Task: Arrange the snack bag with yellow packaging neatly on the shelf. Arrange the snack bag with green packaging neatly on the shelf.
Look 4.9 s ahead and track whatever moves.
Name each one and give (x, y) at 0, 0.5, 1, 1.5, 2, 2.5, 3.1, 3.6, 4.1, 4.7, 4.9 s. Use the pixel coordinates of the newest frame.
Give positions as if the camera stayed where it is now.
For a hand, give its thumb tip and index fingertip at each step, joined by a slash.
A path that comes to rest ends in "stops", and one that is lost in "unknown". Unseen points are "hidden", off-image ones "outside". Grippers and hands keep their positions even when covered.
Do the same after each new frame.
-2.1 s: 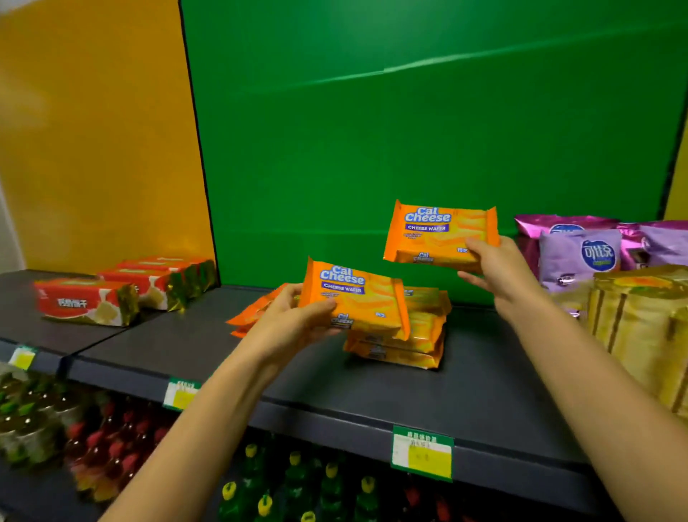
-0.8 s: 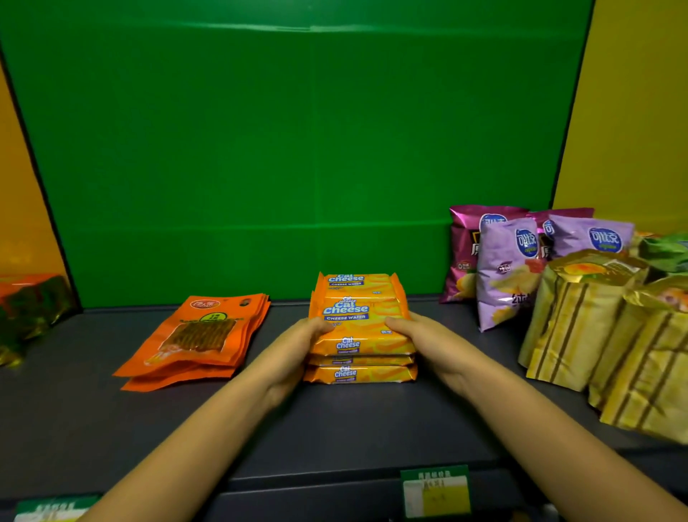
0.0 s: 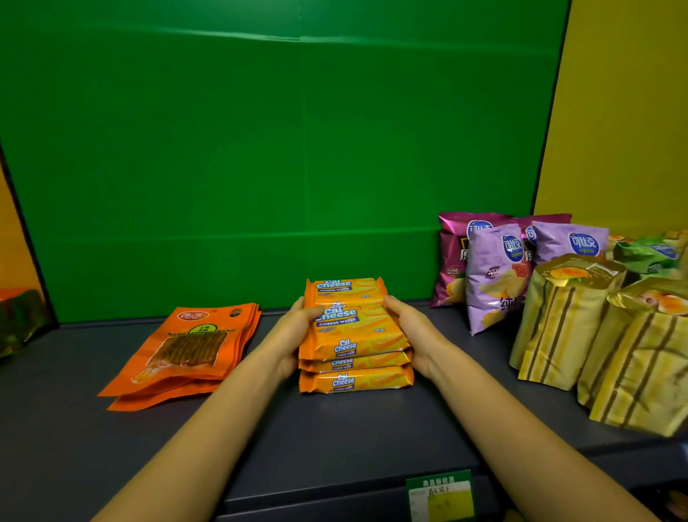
yellow Cal Cheese wafer pack: (353, 332) (377, 342) stops
left hand: (328, 308)/(324, 296) (359, 296)/(352, 286) (647, 461)/(604, 450) outside outside outside outside outside outside outside outside
right hand: (378, 296)/(362, 303) (516, 345)/(494, 329) outside outside outside outside outside outside outside outside outside

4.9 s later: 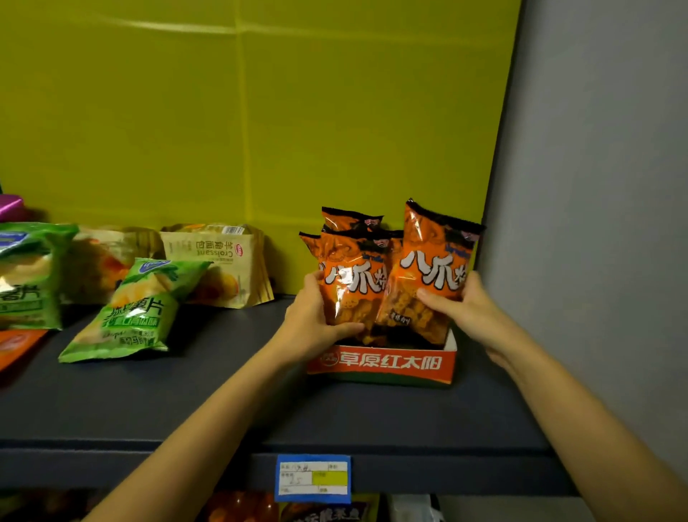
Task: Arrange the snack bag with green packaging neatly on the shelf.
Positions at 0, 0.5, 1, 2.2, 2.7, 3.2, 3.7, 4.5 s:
orange and black snack bag: (430, 274) (415, 289) (417, 289) hidden hidden hidden hidden hidden
left hand: (365, 328)/(330, 267) (354, 298)/(320, 257) (324, 288)/(308, 267) outside outside outside unknown
right hand: (414, 287)/(437, 261) (397, 314)/(428, 264) (387, 285)/(454, 236) outside/(23, 351) (24, 304)/(52, 294) (96, 219)/(85, 221) outside outside

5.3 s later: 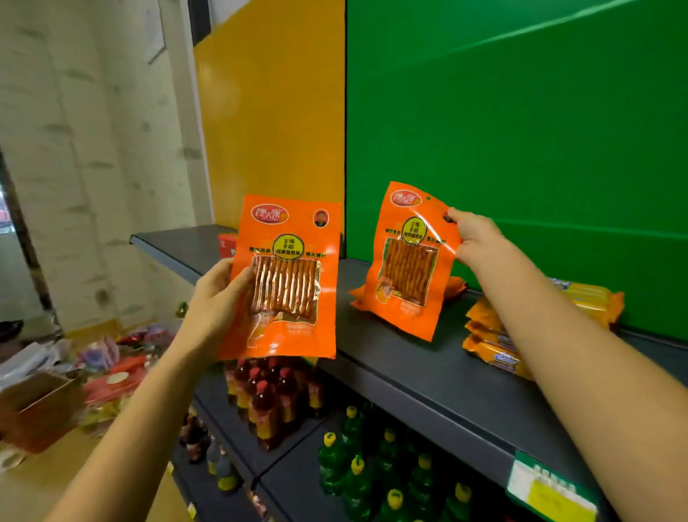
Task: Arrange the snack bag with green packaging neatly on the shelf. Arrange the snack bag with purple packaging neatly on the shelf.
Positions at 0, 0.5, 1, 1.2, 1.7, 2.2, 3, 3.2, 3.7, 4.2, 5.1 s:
flat orange spicy strip pouch: (410, 262) (399, 274) (376, 291) (376, 291) (376, 291) (376, 291) hidden hidden hidden hidden hidden
flat orange spicy strip pouch: (286, 280) (356, 263) (397, 267) (404, 270) (421, 289) (414, 286) (417, 284) (417, 284) (417, 284) hidden hidden
left hand: (251, 263)/(263, 264) (332, 243)/(341, 246) (375, 249)/(377, 253) (382, 255)/(379, 259) (394, 273)/(388, 265) (390, 268)/(394, 274) (413, 234)/(407, 240) (468, 259)/(476, 268) outside outside outside
right hand: (442, 211)/(446, 216) (443, 247)/(439, 244) (439, 248)/(456, 260) (434, 260)/(429, 275) (428, 283)/(426, 291) (428, 274)/(435, 287) (498, 271)/(505, 261) outside unknown

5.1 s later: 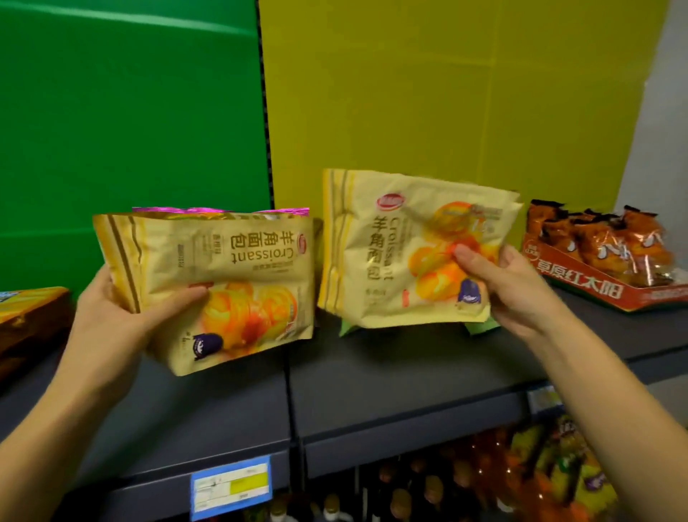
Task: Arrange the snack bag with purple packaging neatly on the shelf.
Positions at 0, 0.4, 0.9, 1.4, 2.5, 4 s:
yellow croissant bag: (220, 288) (428, 315) (460, 309) (462, 315) stops
yellow croissant bag: (417, 250) (592, 227) (548, 276) (535, 255) stops
green potato chip bag: (363, 254) (363, 254) (363, 254) (363, 254) (356, 211) (167, 313)
green potato chip bag: (484, 289) (484, 289) (484, 289) (484, 289) (493, 206) (266, 295)
left hand: (202, 297)/(177, 258) (440, 327)/(388, 285) (479, 313)/(424, 286) (391, 255)/(388, 276) (378, 231)/(342, 199) (162, 323)/(135, 303)
right hand: (462, 260)/(445, 229) (634, 225)/(621, 204) (558, 278)/(587, 268) (519, 272)/(516, 259) (495, 225)/(519, 187) (248, 309)/(291, 279)

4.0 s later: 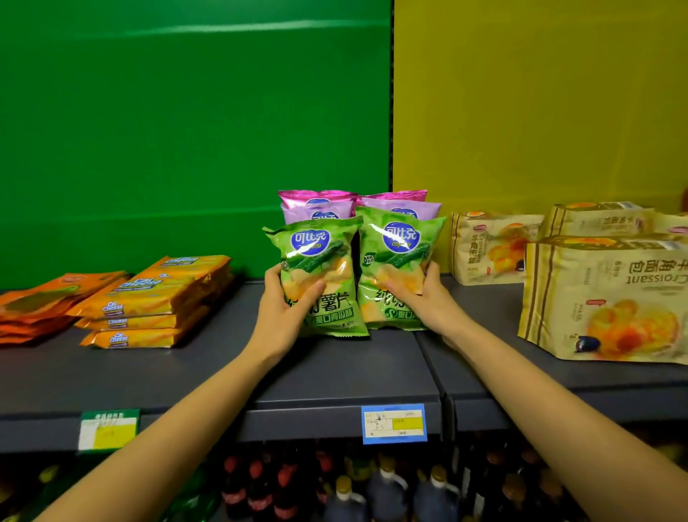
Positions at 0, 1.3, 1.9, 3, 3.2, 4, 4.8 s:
green potato chip bag: (319, 278) (320, 292) (315, 277) (294, 273) (320, 268) (319, 272) (306, 274)
green potato chip bag: (396, 269) (397, 274) (392, 272) (419, 274) (401, 277) (393, 281) (392, 281)
left hand: (321, 285)/(297, 267) (315, 285)/(277, 265) (310, 282)/(273, 259) (302, 281)/(273, 281) (326, 288)/(300, 275) (326, 285)/(283, 268) (618, 259)/(550, 215)
right hand: (386, 279)/(418, 255) (390, 273)/(429, 249) (394, 273)/(411, 256) (411, 274)/(446, 249) (398, 283)/(423, 260) (399, 269)/(423, 253) outside

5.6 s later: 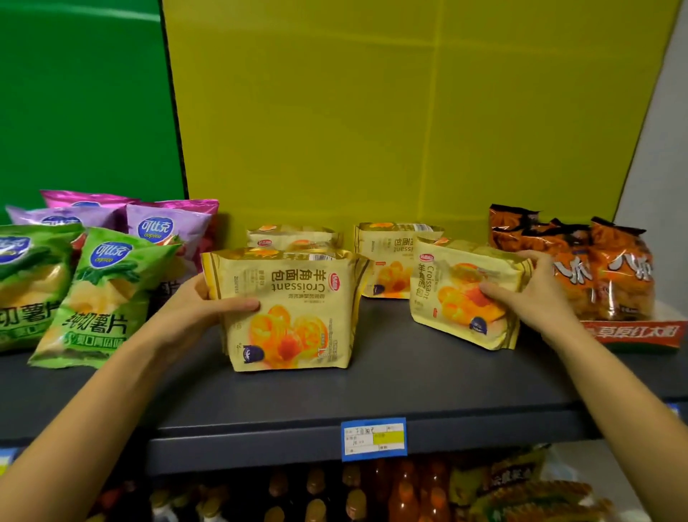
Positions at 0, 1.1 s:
yellow croissant bag: (288, 310) (287, 279)
yellow croissant bag: (468, 293) (399, 277)
left hand: (258, 318)/(264, 277) (275, 276)/(240, 246)
right hand: (478, 284)/(515, 253) (412, 271)/(429, 257)

